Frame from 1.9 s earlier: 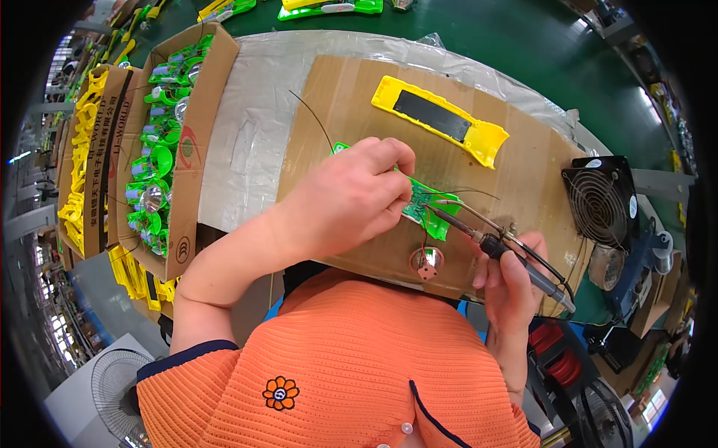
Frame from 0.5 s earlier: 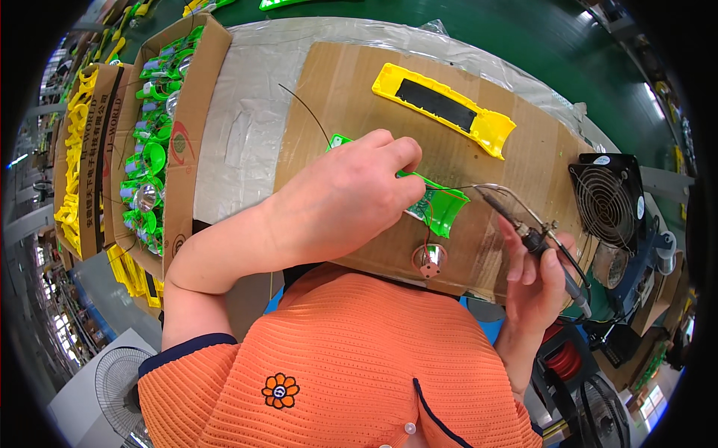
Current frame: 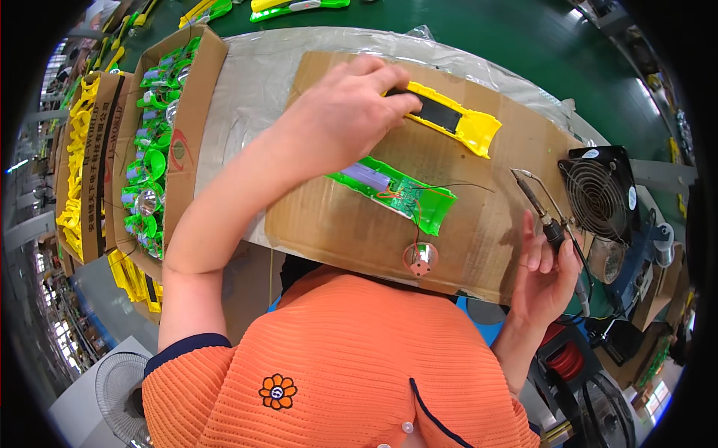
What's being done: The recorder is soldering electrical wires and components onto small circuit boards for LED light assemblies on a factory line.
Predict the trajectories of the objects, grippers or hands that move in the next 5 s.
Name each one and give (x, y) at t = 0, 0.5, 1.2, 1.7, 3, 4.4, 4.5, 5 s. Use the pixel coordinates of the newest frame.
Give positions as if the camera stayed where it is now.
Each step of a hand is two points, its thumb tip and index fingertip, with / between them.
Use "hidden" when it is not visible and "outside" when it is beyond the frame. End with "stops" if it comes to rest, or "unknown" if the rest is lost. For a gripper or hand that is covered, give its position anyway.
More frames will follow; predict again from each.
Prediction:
soldering iron with grey handle: (555, 235) (552, 211) (523, 231) (505, 229) (511, 227) (545, 254) (544, 253) (526, 249)
yellow cover with black solar panel: (433, 113) (441, 138) (471, 198) stops
left hand: (398, 122)/(412, 110) (463, 197)/(464, 186) (430, 167)/(435, 167) (430, 171)/(426, 174) (428, 173)/(422, 173) (459, 213)/(457, 206) (459, 209)/(452, 205) (459, 206)/(447, 201)
right hand: (571, 243)/(567, 239) (567, 218)/(564, 220) (535, 236)/(538, 231) (515, 234)/(524, 229) (523, 230)/(527, 228) (560, 260)/(554, 253) (559, 259)/(559, 253) (532, 257)/(542, 252)

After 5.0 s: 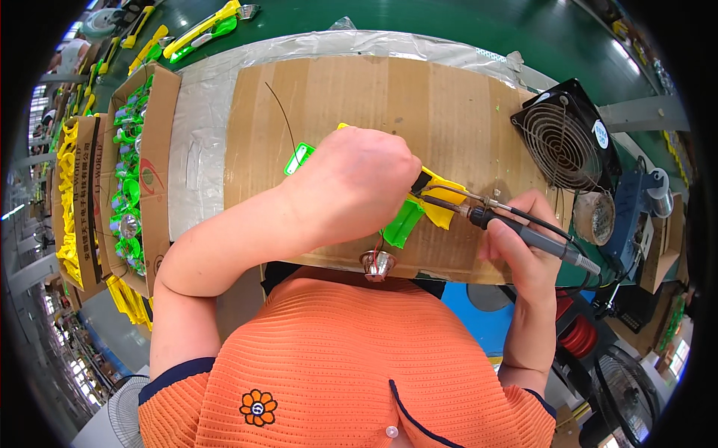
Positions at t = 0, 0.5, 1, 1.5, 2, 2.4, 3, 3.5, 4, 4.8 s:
soldering iron with grey handle: (484, 217) (486, 212) (498, 215) (508, 219) (500, 190) (499, 236) (454, 249) (439, 247) (454, 246) (518, 223)
green flashlight housing with circuit board: (357, 195) (357, 195) (357, 195) (357, 195) (357, 195) (357, 195) (366, 197) (370, 198) (373, 200) (355, 206)
yellow cover with black solar panel: (415, 176) (416, 175) (417, 175) (420, 177) (402, 165) (378, 156) (378, 156) (378, 156) (378, 156) (369, 178)
left hand: (400, 183)/(387, 181) (401, 183)/(389, 181) (402, 181)/(389, 181) (402, 182)/(394, 179) (388, 165)/(376, 167) (275, 148)/(259, 151) (338, 208)/(348, 201) (340, 211)/(336, 208) (338, 212)/(335, 209) (317, 204)/(347, 171)

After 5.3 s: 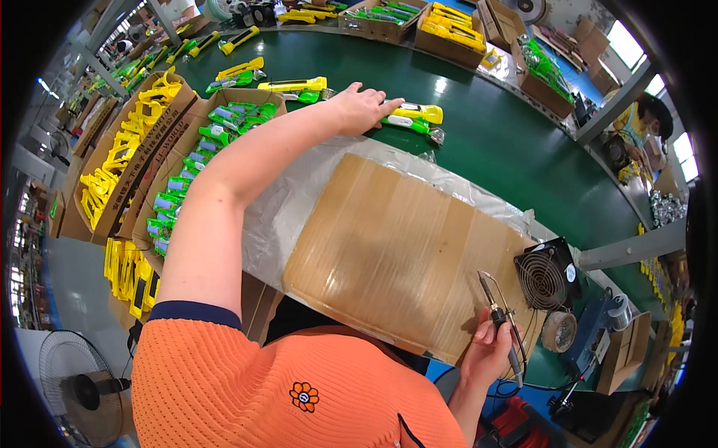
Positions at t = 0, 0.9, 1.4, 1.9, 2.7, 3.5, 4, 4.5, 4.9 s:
soldering iron with grey handle: (499, 318) (504, 301) (508, 299) (510, 303) (488, 303) (501, 308) (509, 310) stops
green flashlight housing with circuit board: (398, 121) (361, 114) stops
yellow cover with black solar panel: (408, 110) (377, 102) stops
yellow cover with black solar panel: hidden hidden hidden (122, 273) (402, 228) (423, 243) (398, 279) (389, 271) (389, 271)
yellow cover with black solar panel: hidden hidden hidden (122, 267) (405, 220) (421, 224) (406, 238) stops
yellow cover with black solar panel: hidden hidden hidden (119, 263) (412, 216) (429, 215) (402, 209) stops
yellow cover with black solar panel: hidden hidden hidden (118, 259) (409, 206) (424, 202) (414, 212) (415, 154) (420, 186)
left hand: (380, 125)/(401, 101) (143, 276)/(109, 245) (143, 273)/(126, 261) (129, 278)/(110, 276) (394, 247)/(415, 206) (409, 260)/(427, 245) (390, 295)/(402, 277) (394, 157)/(401, 156) (389, 154)/(400, 153)
right hand: (507, 324)/(506, 327) (515, 307)/(510, 314) (519, 305)/(513, 303) (520, 306)/(512, 308) (488, 305)/(491, 308) (504, 314)/(508, 317) (517, 317)/(512, 321) (514, 315)/(511, 320) (520, 317)/(514, 319)

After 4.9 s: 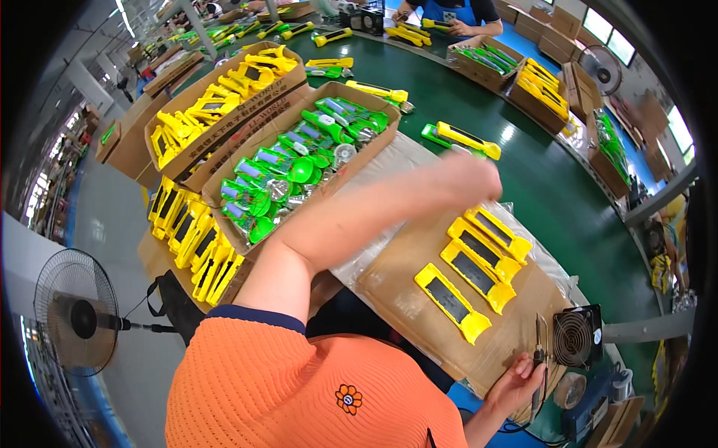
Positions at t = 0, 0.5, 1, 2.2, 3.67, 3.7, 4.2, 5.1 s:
soldering iron with grey handle: (540, 357) (540, 354) (538, 356) (508, 367) (464, 345) stops
green flashlight housing with circuit board: hidden (343, 113) (342, 121) (426, 302) (426, 309) stops
left hand: (475, 195)/(483, 196) (318, 110)/(336, 102) (321, 121)/(339, 108) (424, 295)/(436, 283) (421, 301)/(422, 299) stops
right hand: (543, 366)/(538, 367) (546, 362)/(536, 368) (543, 363)/(538, 366) (515, 375)/(516, 369) (470, 351)/(477, 350) stops

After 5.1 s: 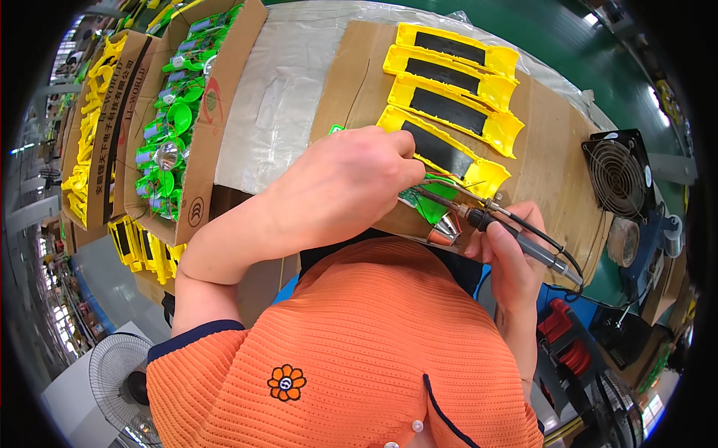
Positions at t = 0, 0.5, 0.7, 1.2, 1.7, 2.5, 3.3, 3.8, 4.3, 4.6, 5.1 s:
soldering iron with grey handle: (481, 220) (477, 220) (482, 220) (547, 225) (547, 224) (526, 181) (507, 207) (504, 203) (522, 209) (542, 220) (542, 226)
yellow cover with black solar panel: (441, 152) (441, 152) (441, 152) (441, 152) (441, 152) (442, 153) (463, 185) (463, 185) (469, 188) (471, 189) (475, 187)
right hand: (492, 226)/(501, 222) (489, 225)/(498, 221) (496, 225)/(503, 222) (562, 230)/(559, 226) (561, 233)/(559, 230) (540, 192)/(540, 185) (520, 211)/(526, 208) (518, 206)/(521, 204) (533, 212)/(535, 210) (554, 226)/(554, 222) (554, 233)/(554, 228)

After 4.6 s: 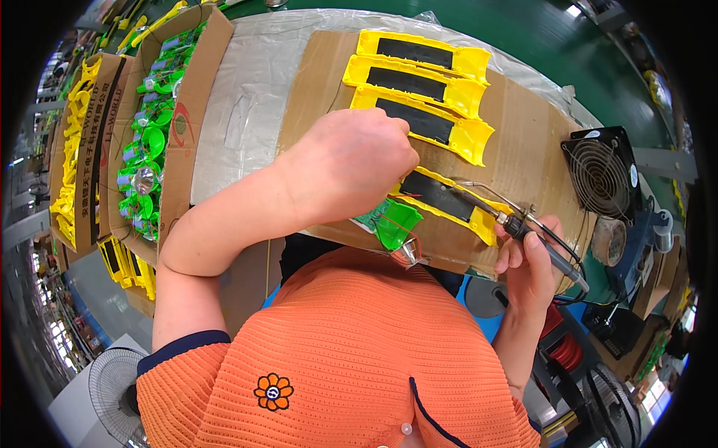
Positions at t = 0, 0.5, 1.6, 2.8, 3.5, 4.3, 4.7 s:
soldering iron with grey handle: (517, 227) (517, 233) (506, 245) (510, 253) (524, 204) (493, 256) (504, 253)
yellow cover with black solar panel: (442, 198) (443, 199) (446, 192) (453, 199) (443, 172) (417, 155) (417, 155)
green flashlight housing with circuit board: (367, 211) (367, 211) (367, 211) (367, 211) (367, 211) (379, 184) (383, 188)
left hand: (394, 169)/(385, 169) (393, 187)/(398, 179) (428, 192)/(421, 192) (435, 191)/(424, 189) (422, 166)/(412, 167) (347, 134)/(321, 133) (344, 155)/(356, 144)
right hand: (530, 233)/(531, 228) (530, 241)/(531, 235) (510, 252)/(523, 247) (513, 264)/(526, 256) (539, 216)/(535, 208) (510, 269)/(511, 252) (512, 267)/(513, 253)

